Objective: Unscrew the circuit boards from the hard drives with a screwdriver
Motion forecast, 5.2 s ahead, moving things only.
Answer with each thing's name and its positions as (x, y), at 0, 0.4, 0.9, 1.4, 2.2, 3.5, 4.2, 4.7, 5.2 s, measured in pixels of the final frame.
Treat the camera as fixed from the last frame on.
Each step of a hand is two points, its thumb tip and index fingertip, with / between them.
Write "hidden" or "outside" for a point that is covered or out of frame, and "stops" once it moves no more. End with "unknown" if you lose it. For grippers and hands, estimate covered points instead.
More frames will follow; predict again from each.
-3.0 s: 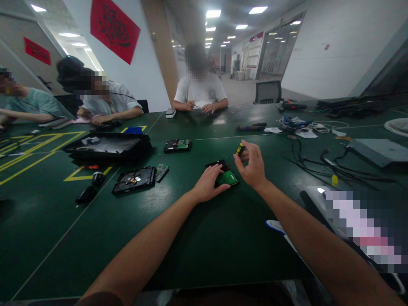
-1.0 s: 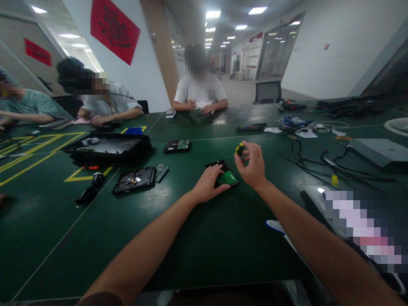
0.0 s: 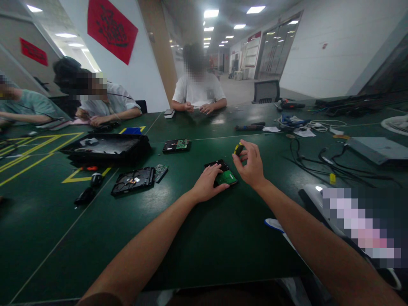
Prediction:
yellow and black screwdriver: (238, 151) (238, 151) (238, 151) (240, 152) (238, 150) (244, 162) (247, 167) (249, 171) (252, 175)
right hand: (236, 156)/(241, 140) (235, 156)/(240, 140) (238, 156)/(240, 140) (235, 156)/(241, 140) (233, 156)/(241, 139) (238, 158)/(241, 155) (241, 157)/(241, 154) (232, 157)/(232, 155) (226, 156)/(226, 156)

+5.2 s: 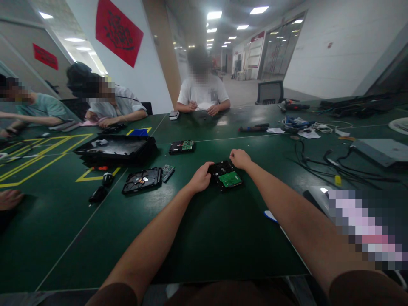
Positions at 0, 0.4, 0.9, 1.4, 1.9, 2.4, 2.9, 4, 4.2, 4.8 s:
yellow and black screwdriver: (256, 176) (259, 180) (258, 181) (257, 183) (261, 186) (261, 188) (260, 188) (260, 188) (255, 182) (251, 161)
black hard drive with green circuit board: (226, 176) (227, 178) (228, 184) (229, 183) (230, 181) stops
left hand: (209, 173)/(214, 163) (209, 176)/(213, 170) (215, 195)/(220, 174) (223, 196)/(225, 169) (229, 193)/(230, 171) (229, 193)/(230, 174) (229, 194)/(229, 174) (229, 194)/(229, 174) (230, 194)/(229, 173) (236, 188)/(224, 169)
right hand: (231, 157)/(231, 157) (242, 161)/(242, 162) (245, 162)/(245, 163) (241, 164)/(242, 163) (237, 167)/(238, 167) (236, 169)/(236, 169) (235, 170)/(236, 170) (235, 169)/(236, 170) (242, 162)/(241, 160) (247, 154)/(250, 151)

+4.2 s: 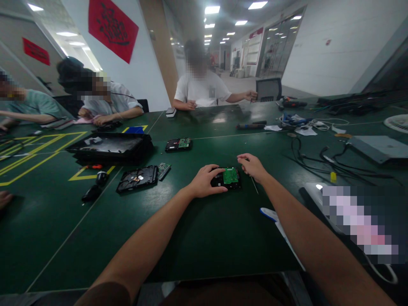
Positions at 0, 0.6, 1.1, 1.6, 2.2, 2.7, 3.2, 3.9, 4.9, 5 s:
yellow and black screwdriver: (252, 179) (248, 158) (250, 150) (249, 149) (248, 148) (247, 146) (223, 147) (208, 172) (212, 180) (215, 183)
left hand: (226, 191)/(226, 170) (233, 185)/(220, 166) (232, 180)/(224, 166) (231, 180)/(224, 166) (240, 194)/(221, 162) (229, 175)/(225, 153) (224, 152)/(228, 139) (205, 190)/(206, 173) (212, 194)/(206, 183) (218, 197)/(208, 186)
right hand: (239, 159)/(238, 158) (244, 151)/(247, 148) (245, 148)/(250, 138) (244, 149)/(248, 138) (244, 150)/(249, 138) (239, 147)/(246, 141) (230, 153)/(232, 146) (232, 167)/(234, 174) (227, 163)/(227, 168) (225, 165)/(227, 166)

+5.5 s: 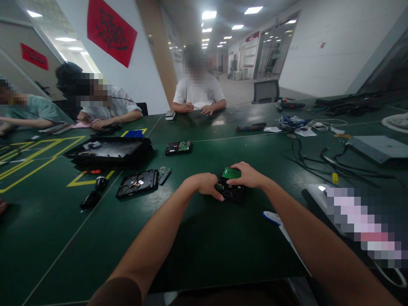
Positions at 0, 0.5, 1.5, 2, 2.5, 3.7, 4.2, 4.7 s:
yellow and black screwdriver: (220, 188) (221, 191) (224, 191) (226, 191) (226, 192) (205, 150) (208, 150) (210, 151)
left hand: (224, 201)/(213, 193) (226, 204)/(214, 195) (231, 205)/(217, 202) (231, 205)/(217, 201) (233, 203)/(216, 202) (212, 150)/(206, 141) (215, 153)/(211, 140) (216, 154)/(212, 141)

